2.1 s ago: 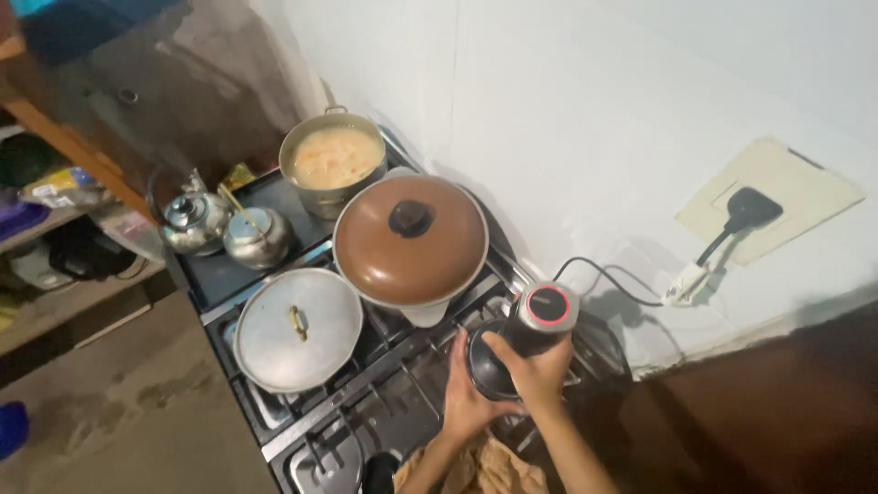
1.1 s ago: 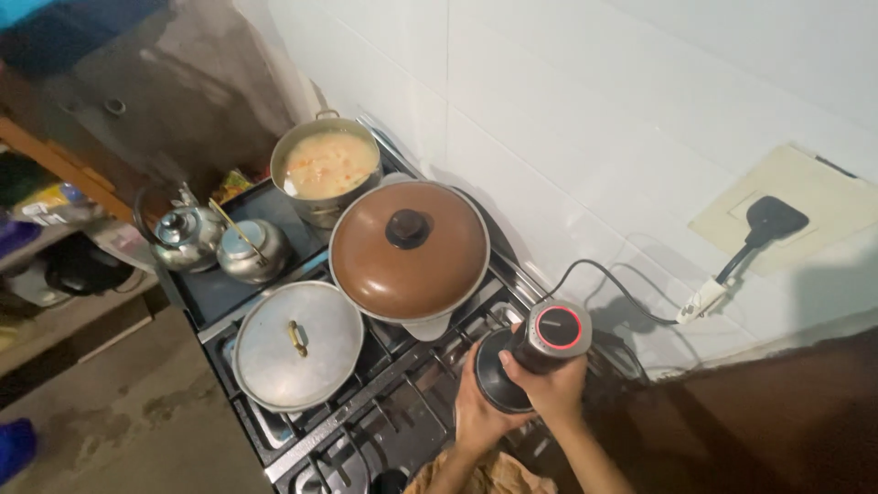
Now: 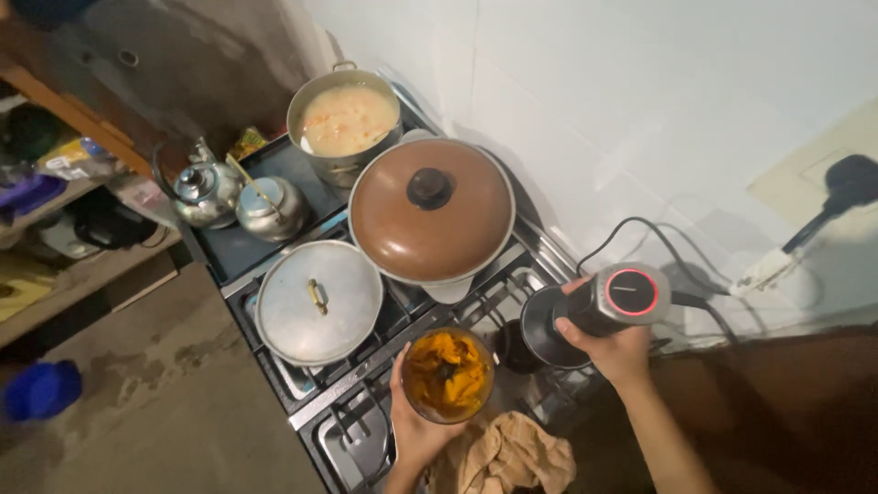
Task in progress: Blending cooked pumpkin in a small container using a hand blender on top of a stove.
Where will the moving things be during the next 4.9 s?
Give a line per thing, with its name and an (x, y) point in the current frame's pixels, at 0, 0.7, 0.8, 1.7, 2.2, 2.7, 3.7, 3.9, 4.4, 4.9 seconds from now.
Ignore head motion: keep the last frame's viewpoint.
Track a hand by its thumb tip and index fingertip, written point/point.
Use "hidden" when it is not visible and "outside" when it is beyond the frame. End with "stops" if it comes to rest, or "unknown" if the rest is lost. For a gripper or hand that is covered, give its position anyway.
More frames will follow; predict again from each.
black and silver hand blender with chopper lid: (597, 307) (549, 322) (548, 319) stops
clear chopper container of pumpkin: (447, 375) (439, 394) (442, 389) (447, 388) (446, 386) (450, 399) (476, 416) (475, 430) (466, 425) (434, 391)
left hand: (473, 408)/(404, 347) (470, 425)/(395, 365) (472, 426)/(397, 365) (477, 421)/(402, 362) (474, 426)/(399, 367) (403, 422)/(409, 371) (502, 477)/(412, 383) (499, 472)/(409, 378) (498, 458)/(418, 373) (471, 437)/(395, 374)
right hand: (561, 321)/(581, 292) (527, 334)/(542, 304) (524, 333)/(541, 300) (471, 398)/(469, 379) (475, 374)/(473, 352) (486, 396)/(492, 362) (540, 415)/(511, 368) (543, 429)/(513, 368) (524, 453)/(511, 372) (535, 353)/(561, 324)

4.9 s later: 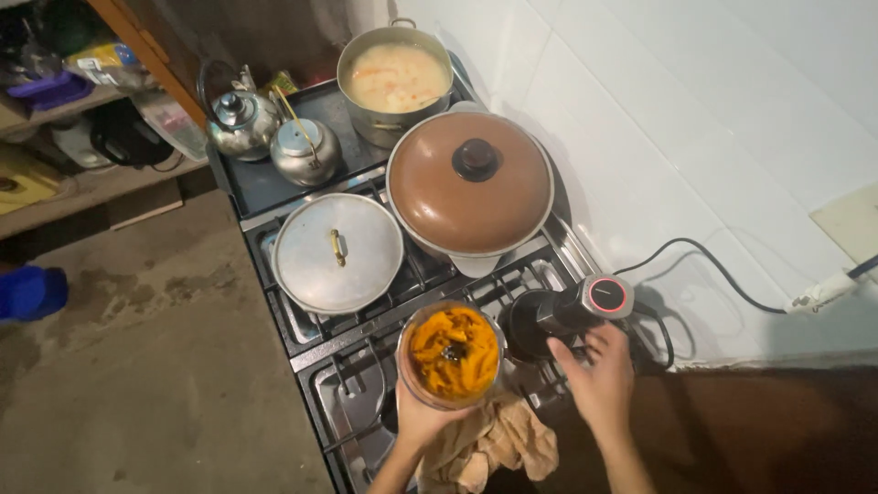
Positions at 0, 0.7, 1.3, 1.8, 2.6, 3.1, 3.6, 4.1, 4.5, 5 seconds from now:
black and silver hand blender with chopper lid: (569, 310) (658, 317) (613, 312) (598, 306) stops
clear chopper container of pumpkin: (451, 354) (502, 339) (514, 325) (509, 332) (507, 327) stops
left hand: (480, 405)/(415, 331) (516, 377)/(460, 308) (544, 366)/(508, 289) (540, 369)/(510, 290) (545, 369)/(510, 290) (543, 368)/(512, 287) stops
right hand: (555, 340)/(585, 318) (601, 322)/(628, 289) (574, 331)/(594, 284) (566, 340)/(570, 288) (548, 324)/(564, 288) (554, 318)/(587, 281) (648, 317)/(580, 276) (600, 342)/(577, 288) (585, 322)/(583, 294) (585, 322)/(585, 297)

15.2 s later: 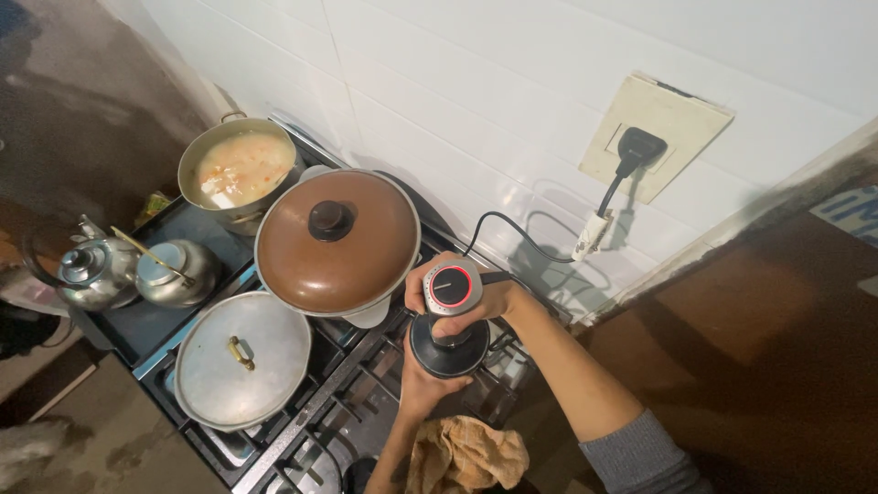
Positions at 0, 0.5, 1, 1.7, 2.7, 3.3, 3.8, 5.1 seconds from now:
black and silver hand blender with chopper lid: (450, 310) (449, 311) (449, 311) (449, 309) (450, 310) (448, 310) (446, 316) (518, 283)
left hand: (470, 382)/(422, 319) (471, 382)/(420, 318) (470, 381)/(419, 318) (470, 381)/(420, 319) (470, 381)/(419, 318) (468, 381)/(417, 318) (464, 379)/(412, 320) (434, 403)/(376, 339)
right hand: (440, 339)/(432, 314) (440, 340)/(432, 314) (440, 340)/(430, 314) (438, 339)/(428, 313) (440, 338)/(430, 314) (431, 342)/(421, 308) (422, 357)/(453, 304) (466, 315)/(481, 279)

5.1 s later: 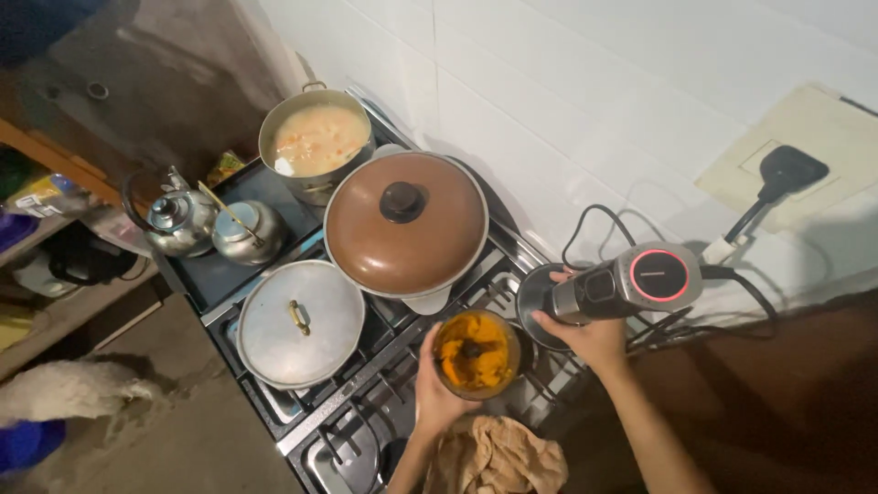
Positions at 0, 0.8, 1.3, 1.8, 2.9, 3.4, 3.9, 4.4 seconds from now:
black and silver hand blender with chopper lid: (606, 291) (543, 319) (540, 316) (534, 311) (534, 311) hidden hidden hidden
clear chopper container of pumpkin: (476, 354) (435, 372) (439, 376) (450, 398) outside outside outside outside
left hand: (489, 397)/(437, 323) (460, 408)/(398, 350) (463, 410)/(401, 351) (479, 438)/(408, 370) outside outside outside outside
right hand: (537, 315)/(559, 280) (511, 337)/(527, 307) (513, 349)/(546, 318) (493, 416)/(500, 370) outside outside outside outside

